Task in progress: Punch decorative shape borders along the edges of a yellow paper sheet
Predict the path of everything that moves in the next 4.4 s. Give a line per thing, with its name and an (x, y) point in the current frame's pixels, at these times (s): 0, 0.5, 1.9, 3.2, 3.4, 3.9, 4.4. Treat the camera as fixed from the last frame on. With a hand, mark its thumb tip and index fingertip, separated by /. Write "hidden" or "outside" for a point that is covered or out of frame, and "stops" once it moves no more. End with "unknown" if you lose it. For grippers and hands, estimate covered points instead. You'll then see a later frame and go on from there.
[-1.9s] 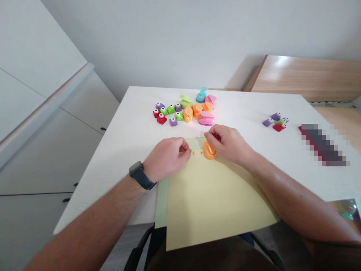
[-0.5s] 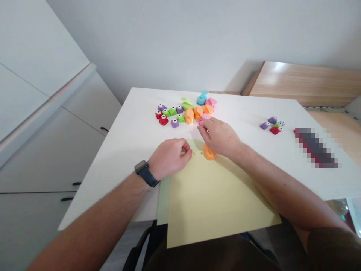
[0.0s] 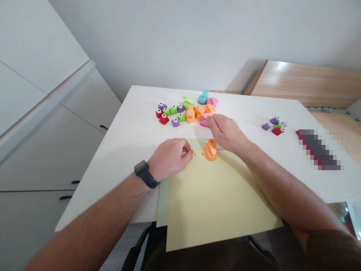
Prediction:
orange lever craft punch: (210, 151) (210, 151) (210, 154) (217, 142) (221, 137) (227, 134) (228, 133)
left hand: (191, 151)/(189, 154) (191, 150)/(189, 154) (191, 151)/(189, 154) (192, 151)/(189, 155) (193, 151)/(190, 155) (198, 156)/(194, 159) (201, 176)/(205, 171)
right hand: (209, 118)/(211, 129) (206, 123)/(210, 132) (200, 130)/(203, 134) (217, 140)/(215, 134) (221, 135)/(220, 130) (227, 131)/(226, 126) (228, 129)/(229, 120)

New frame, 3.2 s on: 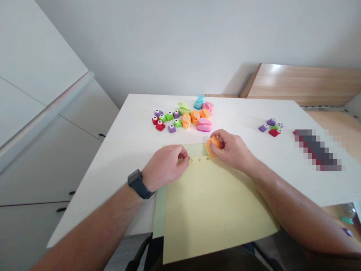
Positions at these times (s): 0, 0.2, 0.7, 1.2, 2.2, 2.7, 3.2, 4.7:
yellow paper sheet: (211, 203) (211, 205) (213, 204) (214, 205) (213, 204) (213, 210) (210, 226) (207, 235)
orange lever craft punch: (213, 146) (217, 142) (223, 138) (224, 136) (223, 137) (227, 135) (231, 130) (235, 127)
left hand: (188, 157)/(185, 160) (189, 157)/(187, 161) (193, 162)/(190, 165) (196, 183)/(200, 178) (191, 160)/(188, 171) (187, 174)/(179, 178) (179, 184)/(173, 187) (178, 186)/(167, 188)
right hand: (213, 144)/(211, 138) (217, 139)/(216, 134) (223, 135)/(222, 130) (224, 133)/(225, 124) (219, 139)/(219, 128) (225, 136)/(223, 125) (228, 131)/(228, 121) (261, 132)/(242, 137)

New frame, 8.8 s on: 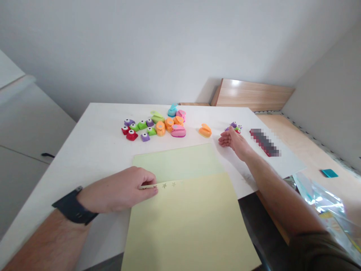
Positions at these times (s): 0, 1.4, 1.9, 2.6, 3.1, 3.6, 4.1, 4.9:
yellow paper sheet: (186, 223) (185, 191) stops
pink lever craft punch: (178, 132) (178, 132) (180, 138) (181, 140) (182, 142) (183, 146) (183, 150) (184, 150)
left hand: (157, 189)/(143, 196) (157, 162)/(153, 167) stops
right hand: (232, 125)/(223, 135) (179, 133)/(178, 128) (183, 134)/(182, 128) (183, 140)/(185, 134) (184, 143)/(185, 137) (184, 145)/(186, 140) (183, 150)/(183, 145) (183, 149)/(182, 145)

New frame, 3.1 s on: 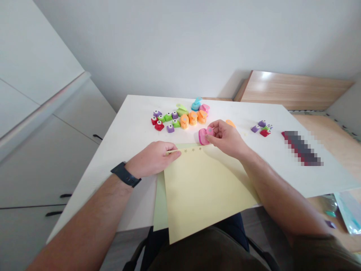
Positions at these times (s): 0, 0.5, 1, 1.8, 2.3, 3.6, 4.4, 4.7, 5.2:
pink lever craft punch: (205, 136) (206, 140) (206, 144) stops
right hand: (207, 137)/(209, 131) (207, 140)/(209, 134) (206, 144)/(205, 139) (206, 143)/(205, 139) (207, 144)/(205, 139) (206, 141)/(204, 139) (206, 142)/(205, 140) (206, 141)/(205, 140) (207, 130)/(207, 128)

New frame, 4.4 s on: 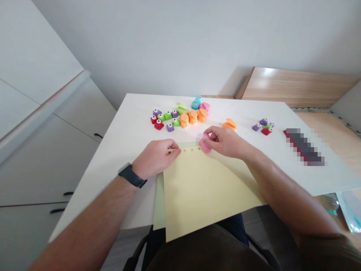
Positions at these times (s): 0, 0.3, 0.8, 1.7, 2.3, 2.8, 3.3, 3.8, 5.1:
right hand: (206, 141)/(205, 139) (206, 141)/(205, 139) (206, 129)/(206, 126) (216, 143)/(214, 144) (214, 142)/(214, 145) (211, 127)/(211, 133) (196, 121)/(201, 129) (197, 125)/(201, 133) unknown

